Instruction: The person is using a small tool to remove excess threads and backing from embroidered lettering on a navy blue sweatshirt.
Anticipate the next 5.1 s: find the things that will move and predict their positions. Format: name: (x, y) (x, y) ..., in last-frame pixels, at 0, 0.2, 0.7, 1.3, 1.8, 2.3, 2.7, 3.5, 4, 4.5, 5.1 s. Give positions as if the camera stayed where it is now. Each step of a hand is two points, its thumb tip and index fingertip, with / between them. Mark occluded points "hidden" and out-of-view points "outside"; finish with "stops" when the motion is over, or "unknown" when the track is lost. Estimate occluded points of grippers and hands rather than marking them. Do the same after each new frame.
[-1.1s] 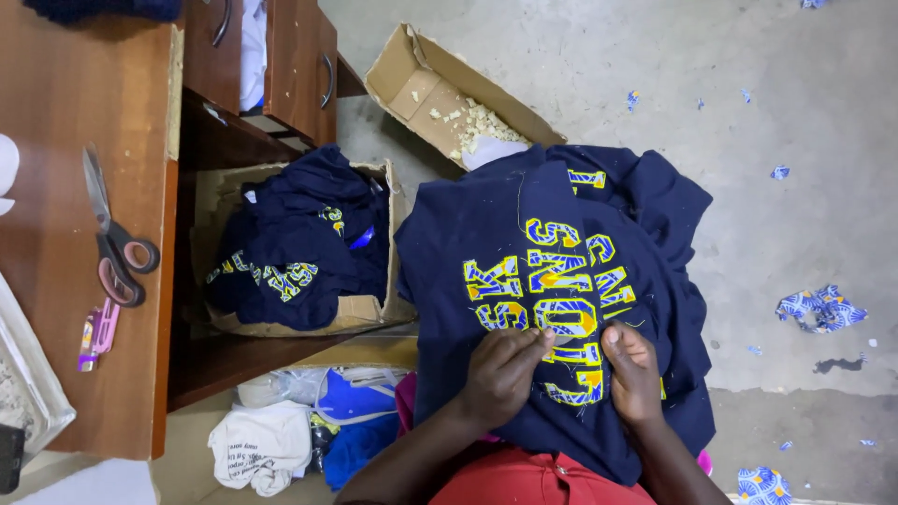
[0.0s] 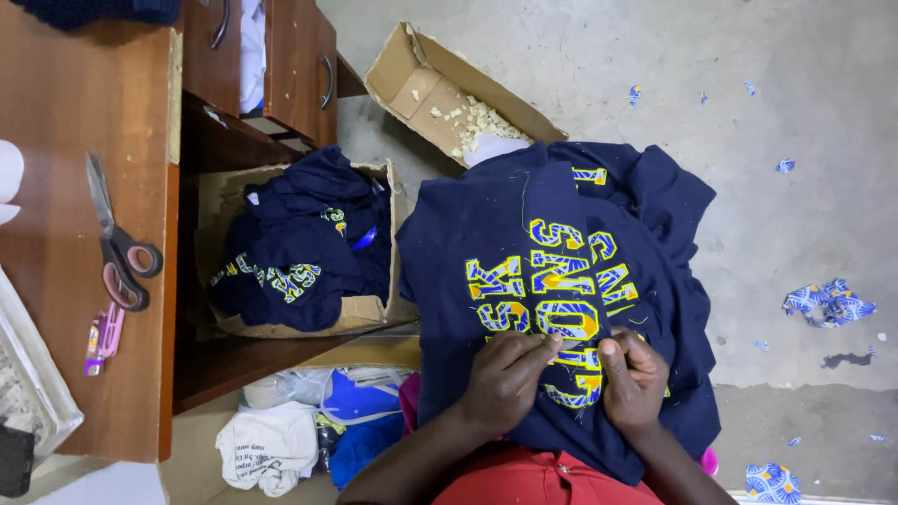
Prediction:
small metal thread snips: (560, 345) (559, 350) (565, 351) (557, 359) (574, 362) (543, 363) (553, 369) (568, 377) (569, 374) (540, 365) (540, 368)
left hand: (548, 352)/(559, 336) (551, 360)/(555, 339) (556, 359)/(566, 342) (551, 366)/(554, 345) (566, 375)/(575, 355) (538, 373)/(541, 351) (557, 389)/(546, 361) (569, 392)/(561, 363) (564, 384)/(559, 361) (542, 379)/(532, 355) (542, 382)/(533, 360)
right hand: (606, 342)/(607, 366) (610, 333)/(610, 358) (604, 340)/(614, 370) (611, 343)/(604, 357) (604, 340)/(615, 372) (614, 331)/(597, 332) (591, 340)/(572, 331) (610, 350)/(592, 360) (611, 345)/(594, 370) (570, 357)/(562, 330) (574, 350)/(566, 337)

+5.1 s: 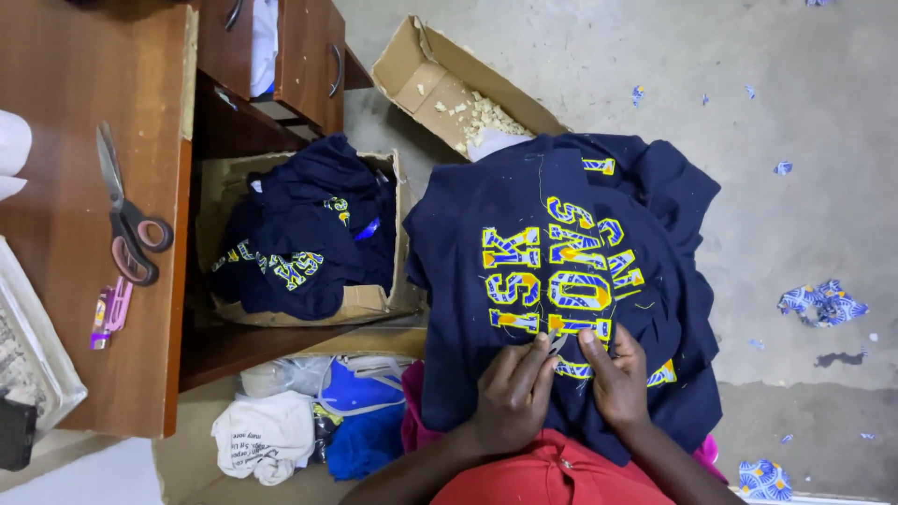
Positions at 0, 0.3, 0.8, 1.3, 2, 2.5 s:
small metal thread snips: (553, 346) (552, 347) (553, 347) (557, 337) (555, 330) (547, 326)
left hand: (554, 360)/(547, 339) (550, 362)/(543, 340) (550, 361)/(546, 339) (547, 348)/(556, 329) (545, 342)/(550, 320) (557, 351)/(560, 317)

